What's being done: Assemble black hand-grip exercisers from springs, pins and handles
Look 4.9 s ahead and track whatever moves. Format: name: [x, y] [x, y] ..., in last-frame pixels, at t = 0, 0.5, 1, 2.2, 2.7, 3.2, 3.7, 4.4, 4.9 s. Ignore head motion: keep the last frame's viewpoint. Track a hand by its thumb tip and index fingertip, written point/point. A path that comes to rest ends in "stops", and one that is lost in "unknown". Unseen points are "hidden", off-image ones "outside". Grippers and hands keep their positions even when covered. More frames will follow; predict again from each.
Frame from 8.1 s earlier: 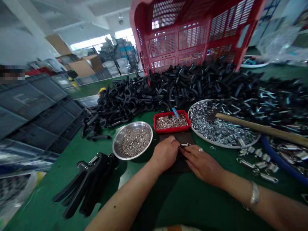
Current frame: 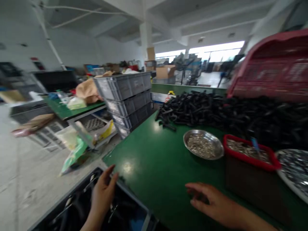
black plastic main handle: hidden hidden [247, 134] [290, 201] outside outside [295, 198] [296, 210] [296, 209]
left hand: [117, 173]/[114, 167] [259, 141]/[256, 139] [250, 142]/[242, 135] outside outside outside outside outside outside

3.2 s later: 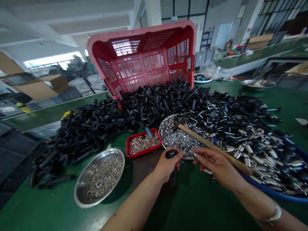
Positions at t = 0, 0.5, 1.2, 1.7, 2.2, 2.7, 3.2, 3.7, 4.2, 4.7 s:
black plastic main handle: [172, 167] [158, 178] [163, 184] [163, 183] [160, 185] [157, 189] [152, 188] [147, 192] [150, 178] [151, 178]
steel coil spring: [195, 156] [171, 159] [168, 160] [160, 164] [159, 165] [156, 166] [161, 165] [159, 170] [155, 159] [152, 158]
small metal slider nut: hidden hidden hidden hidden hidden hidden hidden hidden [167, 139] [151, 159]
left hand: [184, 151]/[180, 153] [168, 160]/[166, 159] [172, 167]/[169, 165] [166, 171]/[169, 170] [166, 173]/[168, 175] [164, 176]/[167, 177] [158, 174]/[165, 180] [153, 171]/[163, 182] [150, 162]/[158, 168] [150, 161]/[156, 165]
right hand: [197, 156]/[191, 150] [174, 160]/[172, 155] [170, 158]/[169, 152] [162, 162]/[161, 157] [161, 163]/[160, 160] [159, 164]/[158, 161] [161, 162]/[163, 159] [159, 166]/[159, 166] [167, 145]/[166, 145] [157, 162]/[153, 157]

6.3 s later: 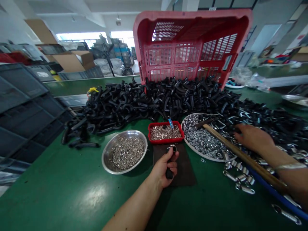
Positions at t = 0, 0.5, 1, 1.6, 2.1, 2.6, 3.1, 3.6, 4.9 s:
black plastic main handle: [170, 164] [169, 164] [166, 165] [169, 158] [166, 159] [165, 159] [164, 162] [166, 162] [164, 154]
steel coil spring: [172, 147] [174, 144] [172, 148] [172, 143] [167, 142] [165, 142] [166, 144] [167, 145] [181, 154]
black adjustment knob with screw: [237, 131] [183, 152] [171, 165] [181, 153] [177, 151] [176, 149] [175, 149] [176, 151] [173, 161]
wooden-handled hammer: [234, 149] [234, 149] [234, 149] [234, 149] [234, 149] [234, 149] [234, 149] [234, 149] [226, 141]
left hand: [171, 148]/[174, 151] [171, 150]/[176, 153] [166, 157]/[174, 164] [176, 151]/[175, 156] [172, 148]/[171, 152] [171, 146]/[170, 151] [170, 146]/[170, 151] [172, 148]/[171, 152] [163, 135]/[163, 134]
right hand: [234, 132]/[234, 130] [184, 154]/[180, 147] [182, 186]/[171, 174] [182, 155]/[180, 154] [176, 150]/[178, 154] [176, 148]/[178, 155] [176, 150]/[178, 153] [178, 150]/[179, 160] [224, 147]/[228, 145]

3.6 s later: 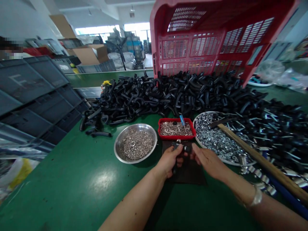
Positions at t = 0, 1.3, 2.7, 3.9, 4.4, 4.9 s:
black plastic main handle: [175, 158] [173, 151] [179, 151] [187, 148] [184, 156] [183, 159]
steel coil spring: [179, 142] [192, 153] [192, 153] [195, 137] [190, 142] [192, 143]
black adjustment knob with screw: [187, 149] [182, 158] [182, 157] [196, 149] hidden hidden
wooden-handled hammer: [253, 151] [243, 145] [234, 159] [256, 150] stops
black curved plastic lever handle: [102, 134] [102, 134] [102, 134] [102, 134] [97, 132] [103, 143]
left hand: [184, 145]/[182, 149] [174, 132]/[174, 130] [189, 153]/[187, 144] [205, 162]/[185, 142] [107, 128]/[100, 129] [106, 140]/[105, 133]
right hand: [190, 148]/[190, 158] [242, 150]/[246, 149] [240, 178]/[237, 160] [208, 144]/[204, 142] [185, 144]/[185, 147] [186, 144]/[186, 146]

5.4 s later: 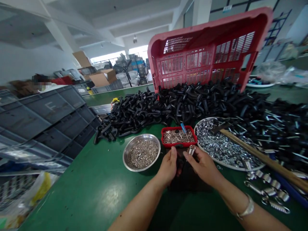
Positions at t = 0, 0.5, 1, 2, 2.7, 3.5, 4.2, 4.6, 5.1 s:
black plastic main handle: [186, 168] [185, 170] [186, 174] [186, 166] [180, 168] stops
steel coil spring: [191, 151] [190, 154] [188, 161] [188, 158] stops
small metal pin: hidden hidden hidden hidden [177, 135] [178, 155] [181, 156] [190, 156] [181, 157]
small metal pin: hidden hidden hidden [184, 136] [183, 133] [194, 157] [191, 152] [191, 151] [189, 153]
right hand: [185, 153]/[183, 151] [184, 156]/[183, 157] [182, 161]/[181, 162] [186, 138]/[186, 140] [183, 134]/[182, 135] [202, 162]/[194, 157] [192, 152]/[192, 154] [193, 152]/[192, 154] [190, 152]/[190, 154]

